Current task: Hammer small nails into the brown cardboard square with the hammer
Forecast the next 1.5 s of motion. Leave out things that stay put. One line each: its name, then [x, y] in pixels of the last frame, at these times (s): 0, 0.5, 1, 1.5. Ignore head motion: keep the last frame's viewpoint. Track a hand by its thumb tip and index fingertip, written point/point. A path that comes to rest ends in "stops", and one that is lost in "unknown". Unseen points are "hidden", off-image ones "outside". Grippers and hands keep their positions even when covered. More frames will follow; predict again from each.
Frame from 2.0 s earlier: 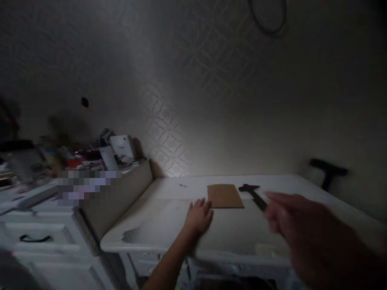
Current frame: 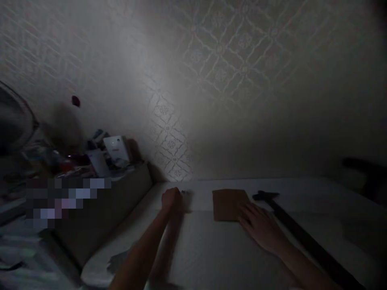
small metal nail: [183, 192] [208, 192] hidden hidden
left hand: [178, 196]/[178, 196] [205, 193]/[208, 193] [219, 198]/[219, 198] [220, 200]/[219, 202]

